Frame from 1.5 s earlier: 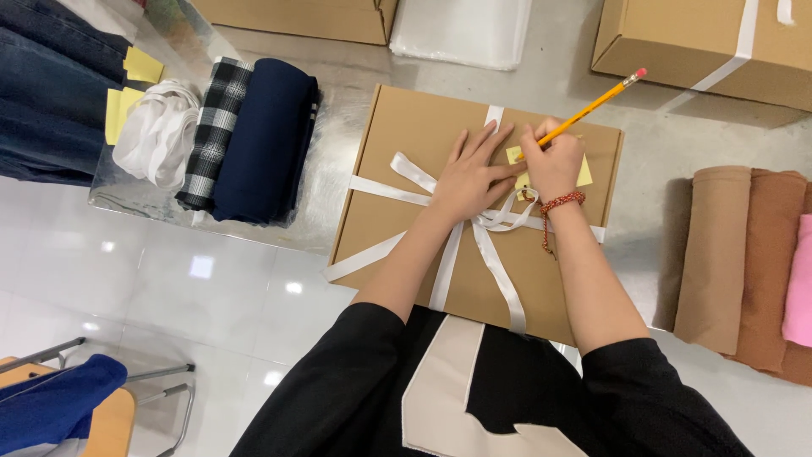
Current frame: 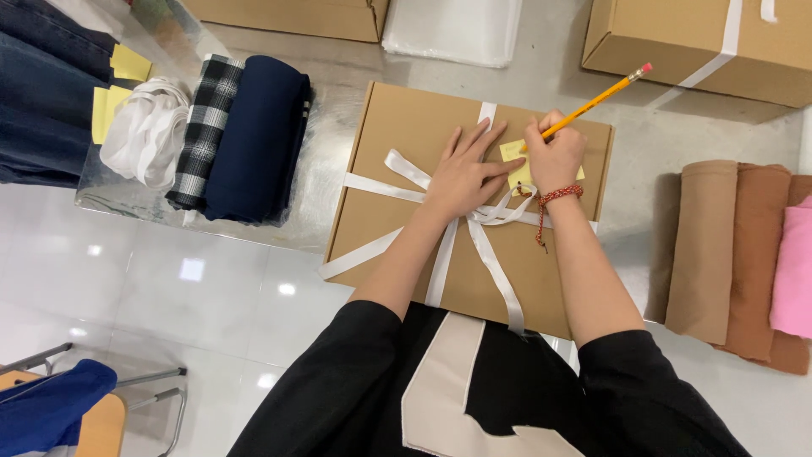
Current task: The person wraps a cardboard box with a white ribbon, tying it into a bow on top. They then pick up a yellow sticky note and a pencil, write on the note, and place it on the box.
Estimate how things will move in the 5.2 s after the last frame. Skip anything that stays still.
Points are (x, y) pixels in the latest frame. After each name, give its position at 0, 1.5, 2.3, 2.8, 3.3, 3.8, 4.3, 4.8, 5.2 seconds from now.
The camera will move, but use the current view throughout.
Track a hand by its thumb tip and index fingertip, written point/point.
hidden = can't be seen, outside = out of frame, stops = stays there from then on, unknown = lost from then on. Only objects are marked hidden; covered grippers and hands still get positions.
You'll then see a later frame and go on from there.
yellow pencil: (586, 108) (596, 106) (655, 152) (594, 172) (535, 136) (542, 156) stops
yellow sticky note: (529, 165) (529, 165) (529, 165) (548, 167) (446, 132) (435, 148) (451, 139) (465, 149) (468, 160)
left hand: (506, 177)/(521, 165) (504, 177)/(520, 165) (506, 178)/(525, 165) (495, 150)/(503, 127) (429, 119)/(422, 110) (420, 131)/(409, 132) (432, 112)/(421, 123) (447, 123)/(443, 125) (451, 133)/(449, 138)
right hand: (534, 120)/(539, 139) (539, 123)/(544, 140) (601, 105)/(591, 114) (574, 134)/(580, 129) (499, 107)/(497, 96) (519, 118)/(516, 107) stops

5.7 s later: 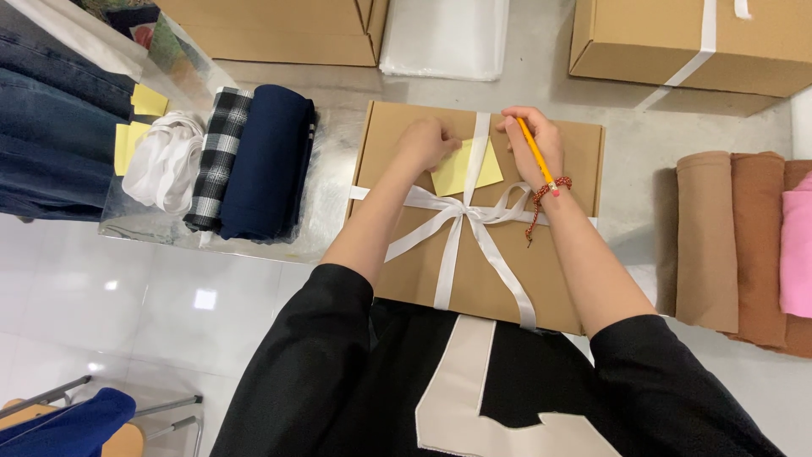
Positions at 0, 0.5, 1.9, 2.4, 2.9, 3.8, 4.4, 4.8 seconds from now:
yellow pencil: (537, 154) (516, 158) (479, 159) (470, 143) (475, 137) (482, 144) (489, 143) (495, 149)
left hand: (452, 144)/(447, 146) (447, 138)/(438, 143) (469, 131)/(441, 100) (462, 127)/(443, 104) (462, 129)/(444, 105) (426, 145)/(399, 107) (433, 179)/(405, 113) (433, 179)/(411, 124)
right hand: (510, 121)/(503, 114) (488, 134)/(493, 117) (468, 152)/(489, 127) (476, 138)/(490, 123) (462, 135)/(505, 108) (467, 134)/(498, 118) (471, 133)/(500, 119) (472, 150)/(502, 125)

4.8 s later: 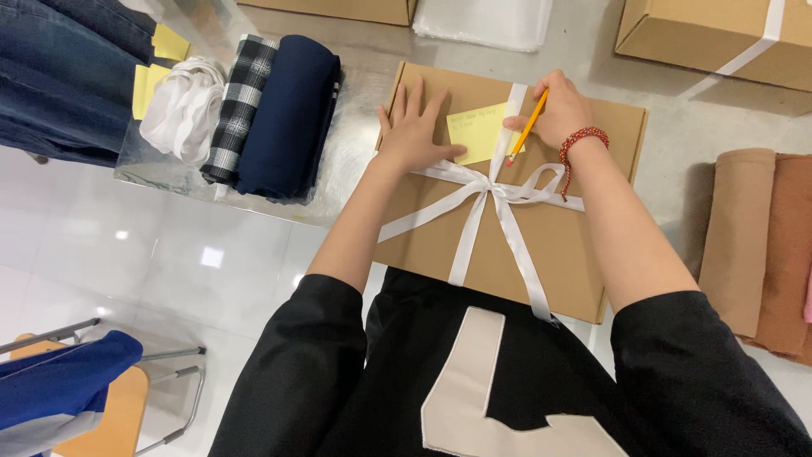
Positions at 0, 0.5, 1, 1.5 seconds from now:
yellow pencil: (529, 124) (535, 116) (511, 116) (438, 46)
left hand: (462, 150)/(444, 90) (435, 129)/(434, 103) (447, 114)/(430, 75) (423, 68)/(414, 36)
right hand: (504, 123)/(540, 99) (511, 105)/(541, 95) (501, 100)/(529, 90) (456, 48)/(459, 29)

